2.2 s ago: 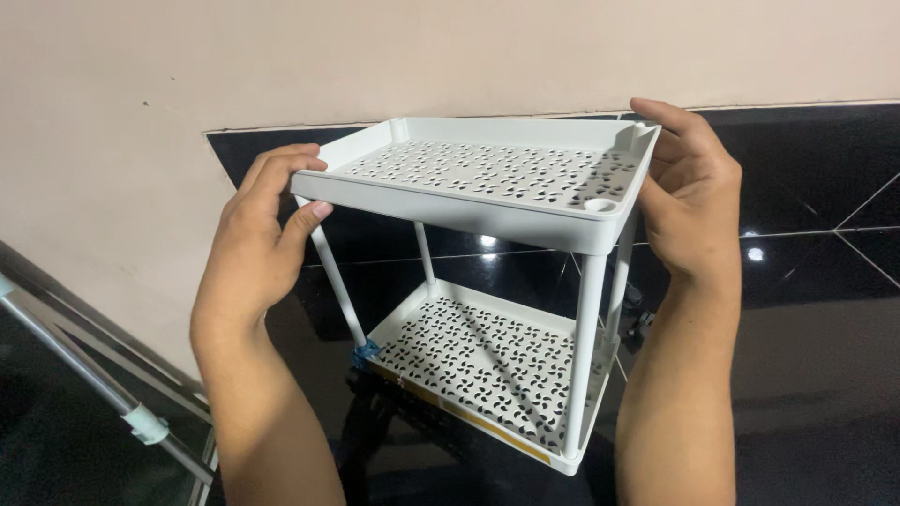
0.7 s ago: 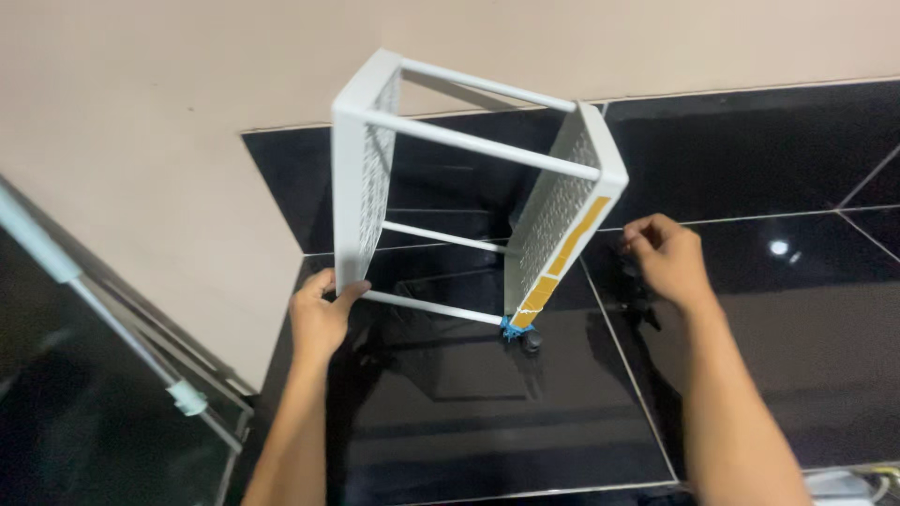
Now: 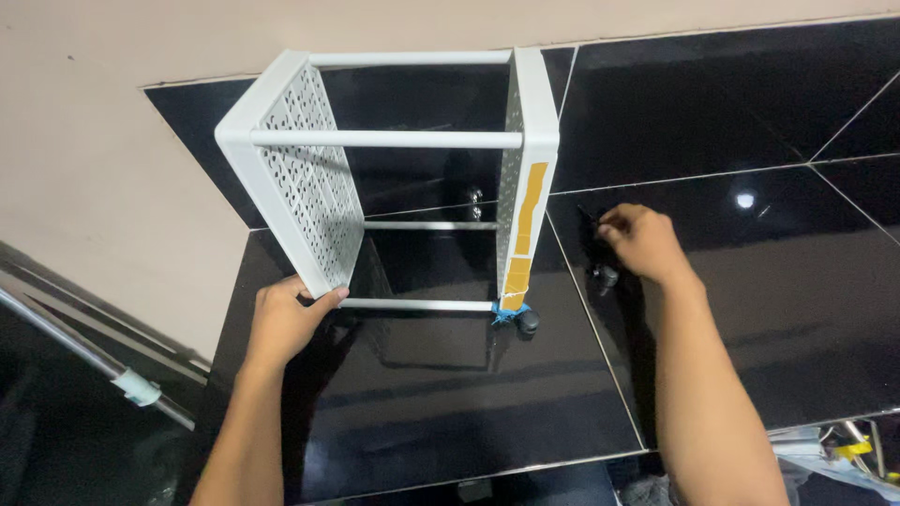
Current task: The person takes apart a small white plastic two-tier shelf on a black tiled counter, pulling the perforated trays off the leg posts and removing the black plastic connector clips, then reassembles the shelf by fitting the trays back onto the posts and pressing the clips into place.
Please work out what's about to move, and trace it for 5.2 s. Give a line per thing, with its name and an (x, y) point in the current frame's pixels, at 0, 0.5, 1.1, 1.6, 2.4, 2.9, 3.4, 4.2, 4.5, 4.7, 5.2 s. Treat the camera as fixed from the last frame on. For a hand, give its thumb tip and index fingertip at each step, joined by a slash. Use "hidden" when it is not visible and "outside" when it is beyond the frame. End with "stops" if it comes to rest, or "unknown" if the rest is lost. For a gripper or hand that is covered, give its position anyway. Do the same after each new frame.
white two-tier plastic shelf: (401, 183) (392, 187) (386, 186) (385, 191) (376, 186) (366, 170) (388, 173) (387, 169) (374, 166) stops
black caster wheel: (602, 232) (597, 216) (568, 205) (628, 88) (573, 105) (577, 170) (573, 200) (569, 237) stops
black plastic connector pin: hidden hidden hidden (629, 278) (629, 278) (629, 278) (633, 283) (638, 287) (635, 242) (627, 213) (591, 189)
left hand: (343, 295)/(327, 279) (323, 237)/(284, 226) (554, 149)/(510, 107) (536, 193)/(514, 131) (532, 185)/(524, 114) (548, 185)/(533, 113) (628, 216)/(618, 192) (563, 176)/(556, 135) (556, 177)/(562, 139) stops
right hand: (604, 230)/(608, 220) (582, 225)/(589, 208) (557, 223)/(561, 209) (624, 146)/(616, 122) (586, 163)/(583, 129) (574, 192)/(580, 167) (561, 241)/(557, 222) (637, 293)/(644, 292) (636, 249)/(645, 246) (621, 223)/(630, 219) (589, 202)/(588, 190)

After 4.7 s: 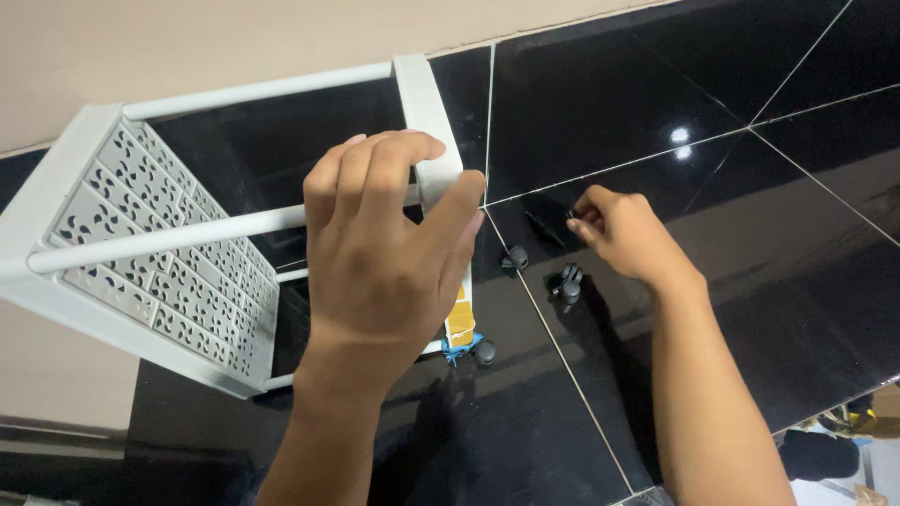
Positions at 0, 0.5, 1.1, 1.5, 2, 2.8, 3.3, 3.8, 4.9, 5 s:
white two-tier plastic shelf: (242, 232) (235, 232) (221, 236) (224, 236) (229, 232) (230, 235) (226, 234) (235, 235) (256, 236) (270, 245)
black plastic connector pin: (574, 216) (528, 207) (485, 161) (481, 176) (478, 174) (463, 192) (457, 187) (499, 176) (475, 230) (477, 257)
black plastic connector pin: hidden hidden hidden hidden hidden hidden hidden hidden (514, 141) (507, 125)
left hand: (482, 214)/(478, 181) (476, 205)/(472, 176) (422, 217)/(390, 197) (421, 210)/(395, 192) (411, 189)/(397, 188) (489, 217)/(406, 215) (490, 208)/(408, 215) (483, 211)/(402, 165) (437, 258)/(410, 202) (435, 283)/(412, 216)
right hand: (569, 224)/(578, 216) (530, 214)/(527, 198) (501, 179)/(501, 165) (492, 184)/(495, 174) (491, 173)/(498, 174) (480, 194)/(486, 223) (471, 191)/(487, 218) (532, 178)/(535, 176) (511, 150)/(511, 145) (506, 135)/(496, 128)

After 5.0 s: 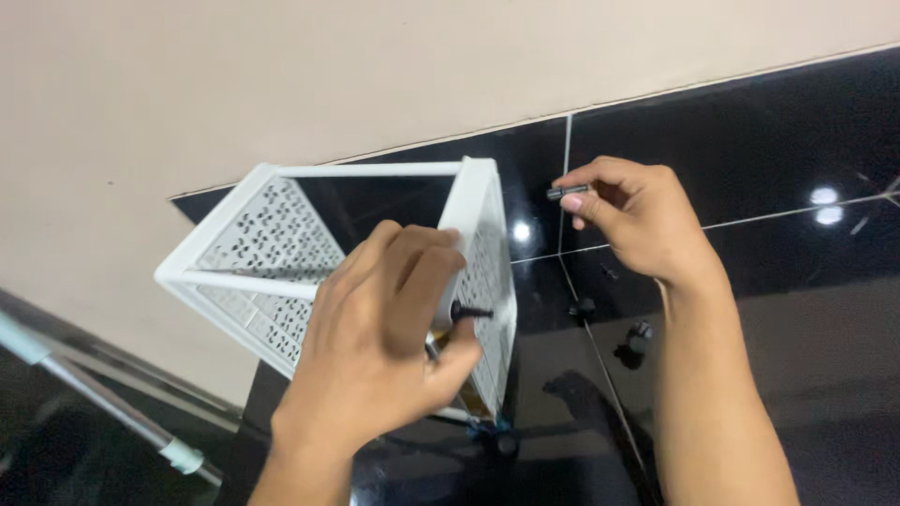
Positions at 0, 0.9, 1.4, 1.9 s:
white two-tier plastic shelf: (345, 281) (365, 299) stops
black plastic connector pin: (471, 311) (472, 323) (469, 329) (468, 340)
black plastic connector pin: (568, 191) (519, 179) stops
left hand: (467, 327)/(454, 270) (482, 165)/(474, 174) (491, 158)/(488, 169) (489, 169)/(486, 176)
right hand: (567, 201)/(558, 193) (522, 181)/(523, 176) (524, 176)/(522, 176) (516, 177)/(514, 174)

